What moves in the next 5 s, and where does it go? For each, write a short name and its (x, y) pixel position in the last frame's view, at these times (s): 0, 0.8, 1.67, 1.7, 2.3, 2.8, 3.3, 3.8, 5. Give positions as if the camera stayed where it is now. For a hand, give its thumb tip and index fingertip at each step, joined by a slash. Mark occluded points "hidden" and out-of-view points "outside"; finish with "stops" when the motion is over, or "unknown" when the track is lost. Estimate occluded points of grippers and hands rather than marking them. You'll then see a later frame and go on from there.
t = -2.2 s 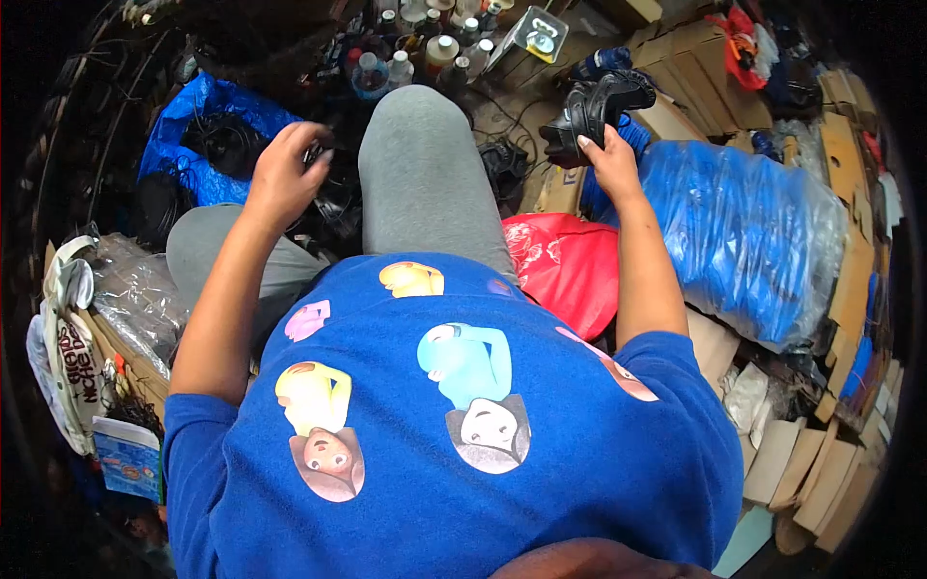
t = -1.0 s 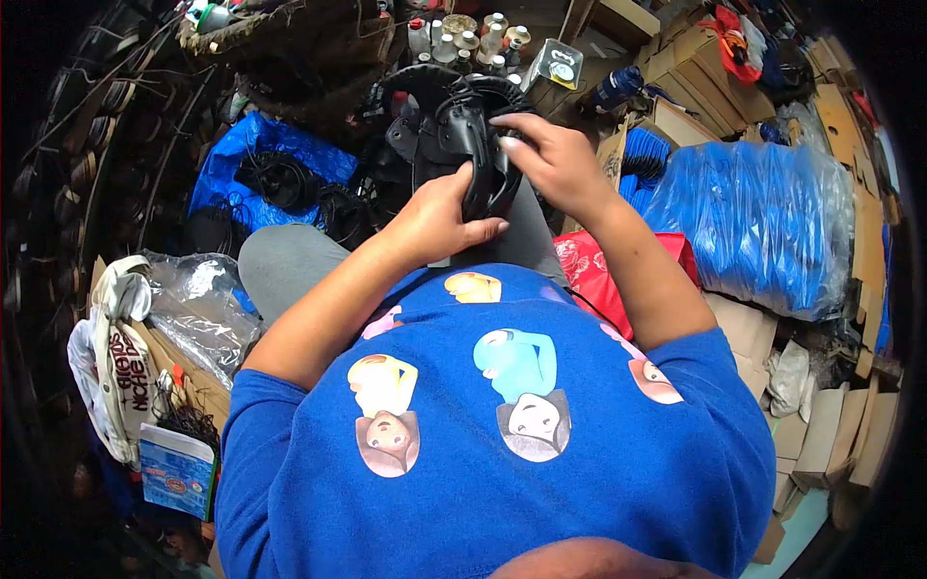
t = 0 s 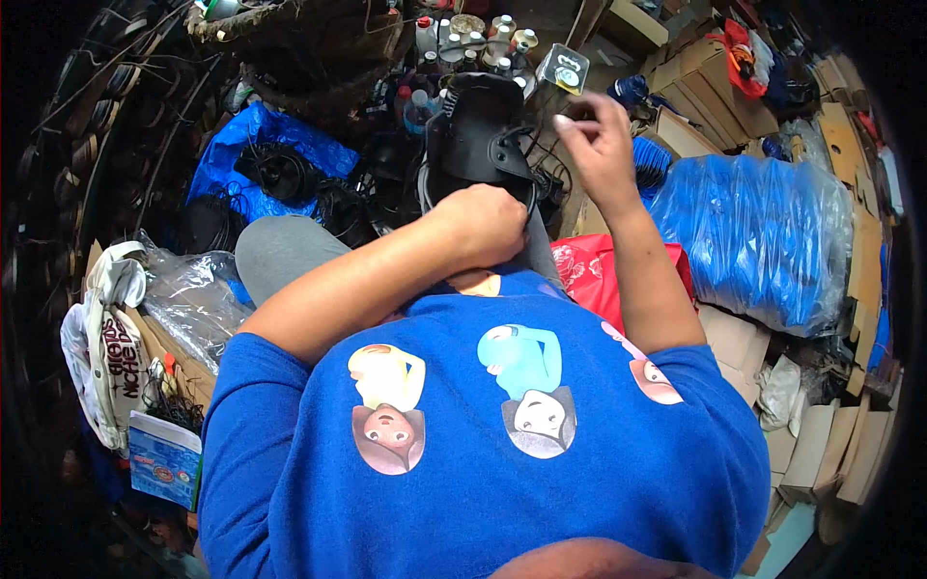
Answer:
black laced leather shoe upper: (478, 148) (491, 150) (486, 147) (487, 147) (488, 163) (490, 159) (498, 165) (522, 169) (472, 127)
left hand: (521, 242)/(499, 230) (533, 246)/(513, 237) (527, 241)/(506, 225) (526, 241)/(506, 225) (411, 160)/(424, 184) (406, 71)/(431, 73) (409, 65)/(459, 66) (511, 83)/(506, 111) (478, 25)/(474, 15)
right hand: (562, 118)/(574, 99) (587, 102)/(583, 107) (562, 125)/(548, 121) (563, 124)/(549, 119) (552, 95)/(540, 93) (586, 90)/(565, 82) (549, 107)/(536, 78) (597, 117)/(586, 98) (588, 29)/(575, 31)

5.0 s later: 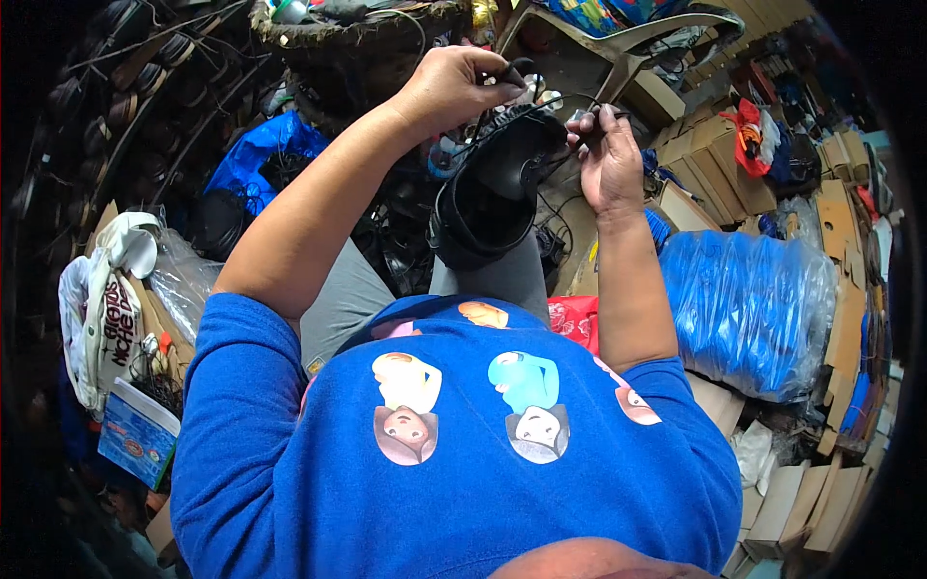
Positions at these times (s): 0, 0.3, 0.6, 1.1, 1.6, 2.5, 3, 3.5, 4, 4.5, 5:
black laced leather shoe upper: (495, 185) (492, 183) (485, 175) (487, 172) (529, 208) (527, 218) (529, 208) (515, 216) (520, 215) (526, 221) (525, 223)
left hand: (518, 94)/(516, 84) (497, 64)/(481, 55) (585, 83)/(591, 63) (457, 168)/(454, 143) (506, 121)/(538, 71) (528, 135)/(546, 131) (501, 98)/(500, 106) (415, 179)/(407, 179) (460, 174)/(451, 171) (522, 127)/(516, 102) (539, 126)/(556, 107)
right hand: (610, 110)/(598, 110) (618, 106)/(609, 111) (542, 98)/(538, 88) (571, 79)/(536, 99) (549, 93)/(527, 113) (547, 135)/(550, 122) (579, 136)/(566, 125) (594, 231)/(573, 248) (551, 191)/(543, 177) (575, 129)/(549, 121) (548, 130)/(522, 132)

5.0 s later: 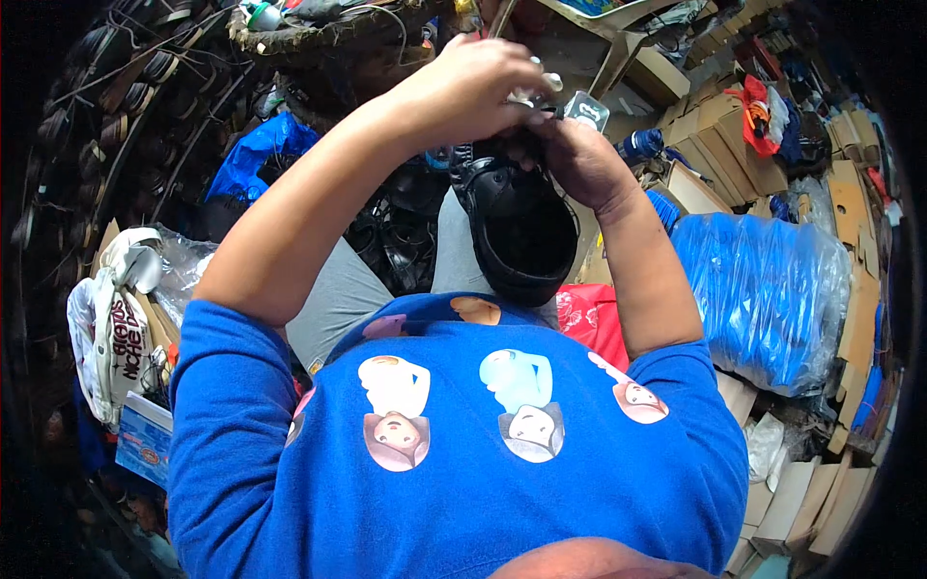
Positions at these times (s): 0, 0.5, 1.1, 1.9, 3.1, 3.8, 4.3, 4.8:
black laced leather shoe upper: (519, 217) (515, 218) (513, 218) (498, 209) (501, 210) (510, 192) (603, 205) (589, 210)
left hand: (527, 113)/(544, 92) (495, 137)/(498, 107) (495, 145)/(495, 133) (480, 116)/(486, 120) (497, 123)/(497, 121) (527, 189)/(493, 126) (443, 192)/(436, 159) (372, 228)/(363, 199)
right hand: (538, 117)/(510, 120) (522, 119)/(507, 112) (520, 165)/(515, 155) (504, 157)/(506, 152) (518, 165)/(528, 163) (524, 220)/(523, 220) (610, 225)/(609, 227) (543, 245)/(562, 246)

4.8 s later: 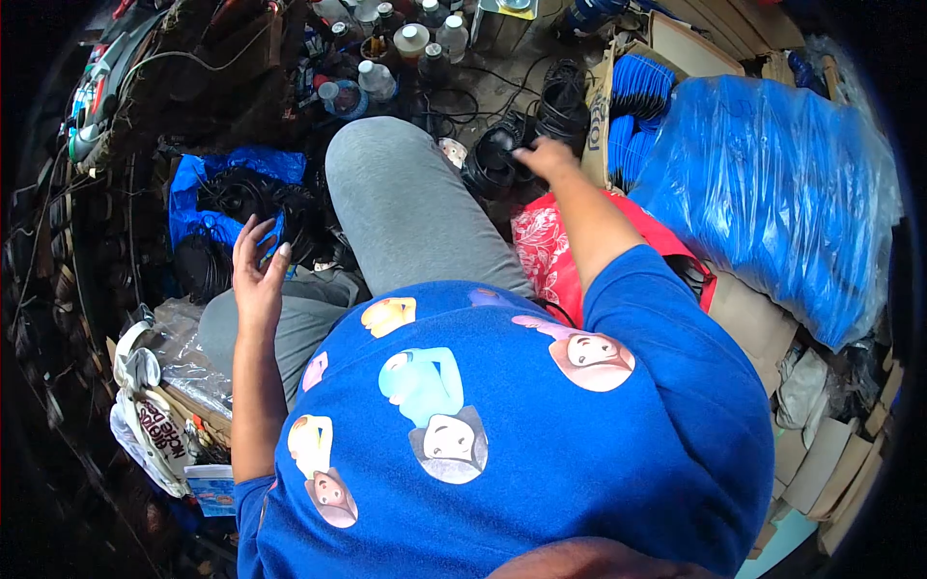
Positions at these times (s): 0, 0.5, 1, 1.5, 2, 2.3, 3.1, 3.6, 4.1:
black leather shoe upper: (495, 156) (478, 125) (492, 168) hidden hidden hidden hidden hidden hidden
smooth black leather boot upper: hidden hidden hidden hidden (351, 151) (351, 151) (285, 217) (274, 239) hidden
left hand: (284, 247)/(265, 220) (278, 277)/(267, 255) (281, 288)/(272, 268) (286, 267)/(277, 249) (331, 210)/(327, 201) (376, 171)/(365, 159) (217, 250)/(239, 224) (198, 288)/(211, 266) (141, 272)/(142, 260)
right hand: (514, 155)/(541, 146) (508, 136)/(508, 121) (497, 195)/(507, 194) (527, 165)/(533, 167) (536, 139)/(539, 141) (548, 128)/(550, 130) (526, 83)/(522, 83) (551, 87)/(543, 85) (399, 30)/(400, 14)

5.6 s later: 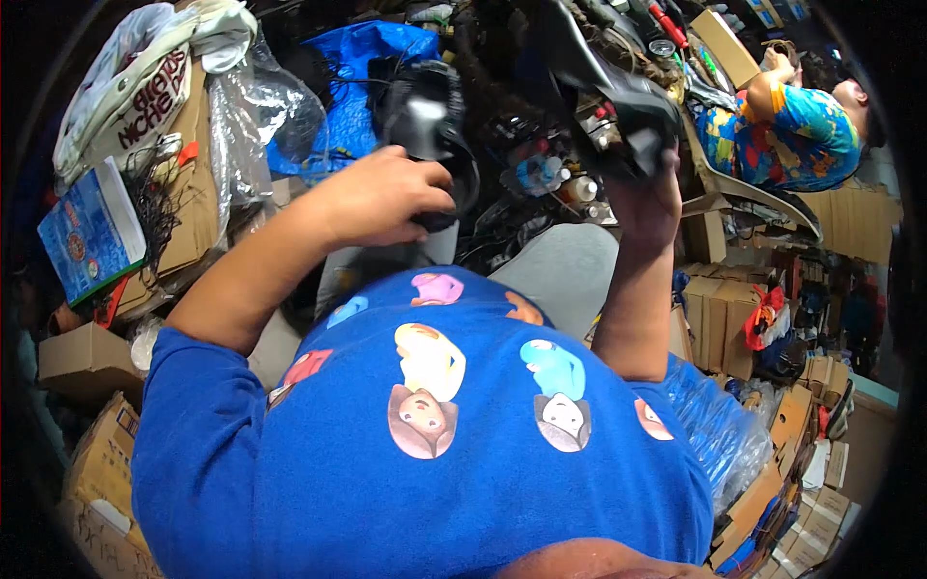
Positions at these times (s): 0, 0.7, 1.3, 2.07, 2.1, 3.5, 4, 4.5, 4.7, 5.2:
black laced leather shoe upper: (429, 138) (446, 151) (444, 153) (424, 159) (423, 158) (384, 160) (389, 152) (420, 156) (421, 153) (419, 178)
left hand: (414, 235)/(446, 207) (417, 236)/(399, 166) (409, 147)/(402, 112) (382, 241)/(393, 197) (377, 241)/(389, 199) (371, 269)/(366, 243) (428, 254)/(388, 235) (464, 244)/(437, 242) (471, 250)/(440, 245) (357, 105)/(390, 110)
right hand: (672, 154)/(648, 105) (447, 200)/(448, 178) (432, 250)/(429, 202) (465, 231)/(453, 207) (466, 225)/(455, 202) (431, 139)/(419, 148) (469, 118)/(467, 85) (471, 129)/(449, 156) (487, 127)/(481, 129) (513, 115)/(503, 106)

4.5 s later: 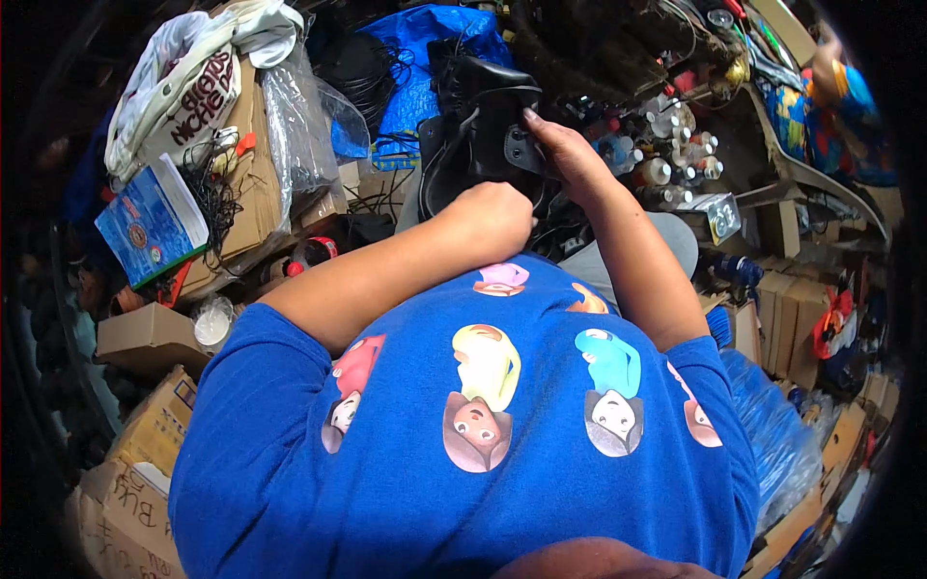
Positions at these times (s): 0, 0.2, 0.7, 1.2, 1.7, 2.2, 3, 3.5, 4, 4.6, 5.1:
black laced leather shoe upper: (485, 138) (486, 135) (485, 161) (480, 163) (478, 192) (482, 174) (481, 163) (473, 152) (472, 157) (462, 157) (454, 173)
left hand: (533, 228)/(506, 225) (539, 235)/(508, 229) (416, 89)/(451, 92) (500, 63)/(509, 71) (710, 157)/(699, 132) (427, 155)/(435, 119) (492, 59)/(497, 59) (374, 103)/(362, 120) (428, 104)/(428, 99) (394, 105)/(376, 113) (503, 44)/(538, 25)
right hand: (536, 110)/(516, 138) (552, 107)/(547, 109) (577, 94)/(566, 86) (559, 95)/(552, 77) (507, 114)/(525, 65) (544, 70)/(529, 85) (539, 76)/(533, 60) (588, 183)/(574, 200) (524, 144)/(526, 115) (556, 124)/(548, 141) (449, 117)/(443, 108)

